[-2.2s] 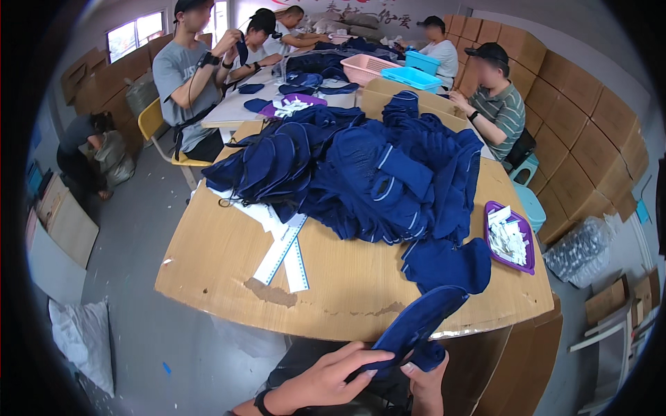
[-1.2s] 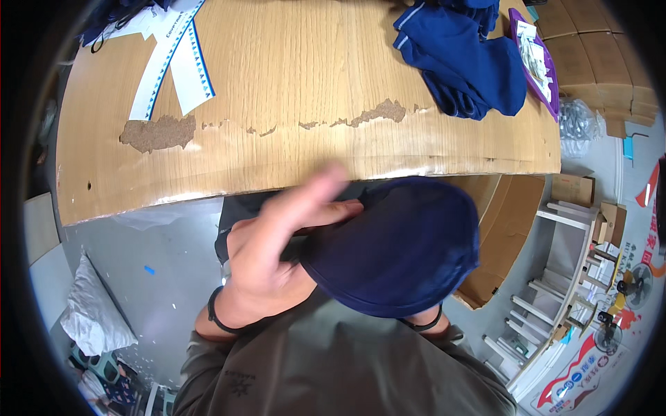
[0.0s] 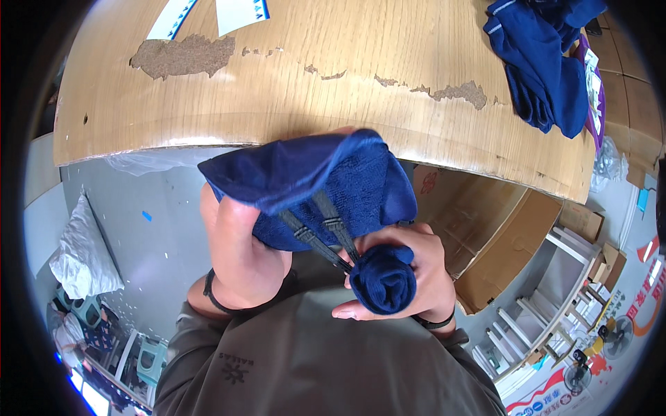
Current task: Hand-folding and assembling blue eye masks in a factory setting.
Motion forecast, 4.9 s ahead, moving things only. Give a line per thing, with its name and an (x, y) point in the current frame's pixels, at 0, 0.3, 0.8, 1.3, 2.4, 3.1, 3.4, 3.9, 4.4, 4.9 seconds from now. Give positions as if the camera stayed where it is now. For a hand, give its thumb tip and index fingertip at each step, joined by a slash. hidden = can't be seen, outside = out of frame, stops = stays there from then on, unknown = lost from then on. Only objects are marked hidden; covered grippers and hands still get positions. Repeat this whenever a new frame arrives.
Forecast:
blue satin eye mask: (312, 187) (310, 211) (366, 288) (276, 215) (330, 194) (213, 153) (300, 209) (386, 242) (397, 252) (397, 258)
rolled blue socks: (383, 279) (401, 282) (405, 279) (368, 302) (391, 246) (397, 262) (374, 302) (417, 311) (447, 356) (478, 312)
left hand: (231, 202)/(284, 148) (223, 209)/(311, 157) (312, 296)/(338, 295) (150, 157)/(182, 124) (356, 265)/(349, 171) (274, 180)/(252, 125) (319, 201)/(314, 171) (358, 245)/(362, 214) (358, 255)/(375, 225) (366, 290)/(353, 282)
right hand: (340, 315)/(355, 257) (351, 322)/(364, 267) (362, 296)/(361, 261) (352, 318)/(341, 280) (351, 273)/(367, 252) (345, 288)/(368, 235) (355, 320)/(357, 276) (378, 302)/(390, 273) (371, 345)/(383, 322) (397, 350)/(425, 298)

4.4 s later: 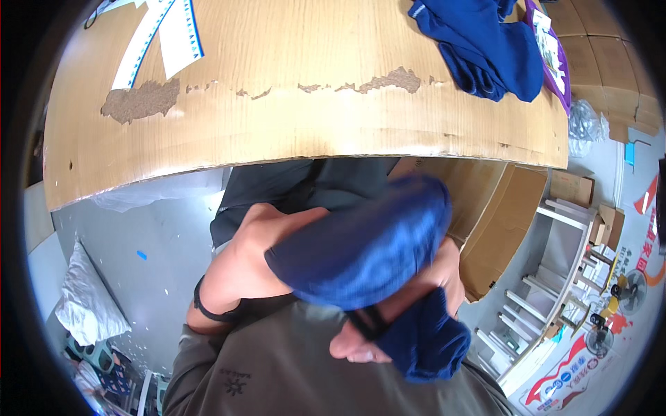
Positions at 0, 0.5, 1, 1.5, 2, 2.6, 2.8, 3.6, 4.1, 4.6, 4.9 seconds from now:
blue satin eye mask: (362, 248) (362, 253) (356, 226) (350, 218) (327, 173) (286, 61) (278, 63) stops
rolled blue socks: (425, 341) (441, 291) (438, 241) (444, 196) (499, 172) (476, 204) (466, 205) (336, 275) (310, 221) (285, 268) (278, 285)
left hand: (326, 255)/(336, 224) (339, 288)/(325, 282) (336, 274)/(336, 263) (333, 259)/(341, 241) (285, 228)/(286, 157) (248, 69)/(225, 25) (205, 81)/(156, 34) (339, 275)/(352, 227) (315, 294)/(271, 185) (293, 262)/(247, 215) (296, 263)/(264, 193)
right hand: (346, 338)/(352, 314) (368, 339)/(381, 284) (346, 283)/(356, 198) (354, 223)/(378, 154) (421, 179)/(442, 137) (418, 225)/(435, 190) (416, 228)/(431, 194) (338, 271)/(330, 219) (335, 239)/(334, 167) (298, 262)/(302, 141) (326, 289)/(299, 250)

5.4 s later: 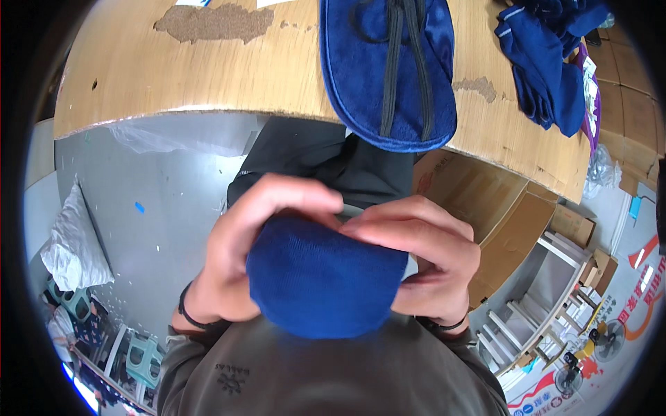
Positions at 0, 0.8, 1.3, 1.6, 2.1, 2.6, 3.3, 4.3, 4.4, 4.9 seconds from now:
rolled blue socks: (325, 279) (312, 224) (307, 209) (316, 203) (315, 195) (304, 172) (314, 185) (310, 169) (309, 169) (312, 146)
left hand: (323, 278)/(328, 202) (310, 215)/(318, 186) (304, 194)/(318, 178) (314, 179)/(319, 177) (305, 168)/(295, 160) (304, 145)/(310, 155) (318, 155)/(328, 155) (301, 158)/(303, 159) (301, 158)/(304, 161) (298, 134)/(297, 127)
right hand: (357, 274)/(352, 225) (338, 228)/(332, 188) (338, 214)/(330, 183) (333, 200)/(334, 178) (344, 180)/(334, 167) (338, 176)/(326, 159) (338, 184)/(339, 165) (323, 168)/(320, 150) (324, 169)/(319, 151) (335, 167)/(337, 149)

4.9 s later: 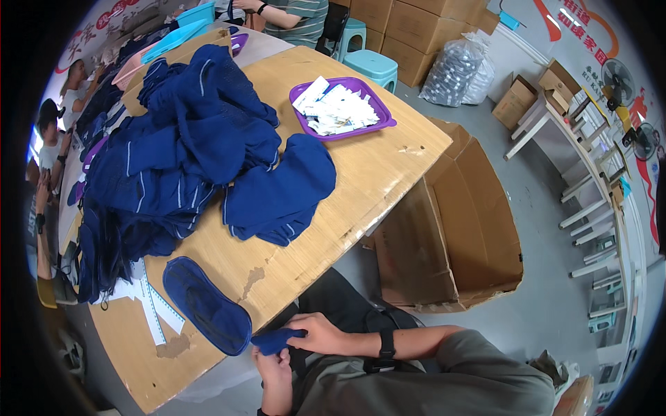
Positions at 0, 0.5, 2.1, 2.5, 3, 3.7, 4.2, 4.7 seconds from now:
rolled blue socks: (276, 340) (281, 332) (300, 322) (295, 324) (301, 326) (302, 320) (311, 318) (300, 326)
left hand: (267, 339)/(264, 336) (277, 339)/(276, 333) (290, 325)/(284, 322) (283, 330)/(275, 321) (288, 330)/(285, 326) (297, 323)/(292, 316) (305, 325)/(304, 314) (289, 327)/(289, 319)
right hand: (291, 343)/(283, 333) (292, 344)/(299, 332) (297, 333)/(295, 327) (294, 337)/(288, 331) (301, 328)/(298, 327) (303, 323)/(296, 314) (315, 322)/(311, 317) (301, 326)/(290, 314)

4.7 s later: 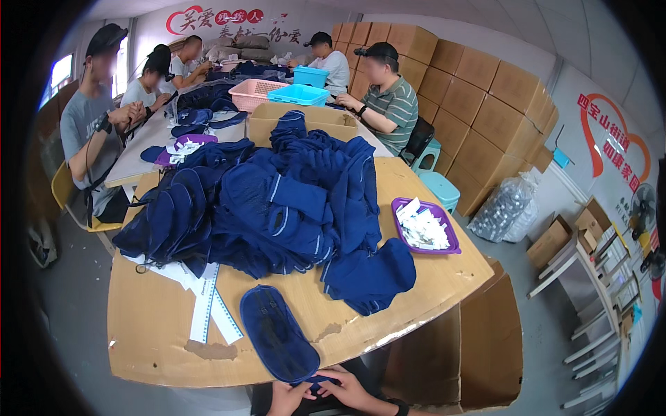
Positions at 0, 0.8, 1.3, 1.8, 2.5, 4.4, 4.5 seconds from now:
rolled blue socks: (318, 384) (318, 392) (320, 388) (326, 387) (328, 396) (330, 402) (332, 402)
left hand: (309, 381)/(311, 375) (317, 393)/(315, 387) (320, 391)/(317, 381) outside unknown
right hand: (320, 384)/(313, 372) (321, 396)/(315, 389) (324, 387)/(314, 382) (329, 383)/(323, 377) (333, 392)/(327, 386) (337, 395)/(331, 391) (339, 394)/(333, 391)

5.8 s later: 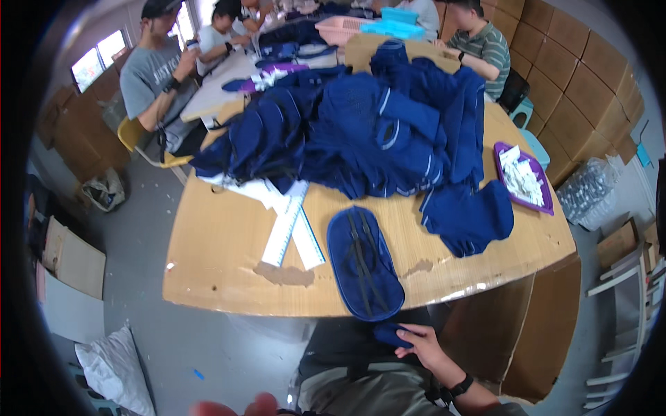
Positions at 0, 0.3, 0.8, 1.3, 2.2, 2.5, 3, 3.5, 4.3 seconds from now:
rolled blue socks: (392, 335) (394, 340) (389, 353) (382, 367) (381, 363) (381, 359) hidden hidden hidden
left hand: outside (327, 356)/(333, 321) (394, 301)/(394, 278) (383, 311)/(396, 296) (375, 323)/(375, 301) (377, 309)/(378, 295) (369, 305)/(370, 303) (371, 307)/(374, 303) (366, 303)/(372, 297)
right hand: (401, 333)/(395, 327) (404, 338)/(398, 332) (387, 367)/(381, 358) (385, 367)/(381, 359) (387, 360)/(383, 357) (388, 358)/(383, 353) (390, 351)/(383, 346) (410, 347)/(405, 348) (391, 345)/(383, 342)

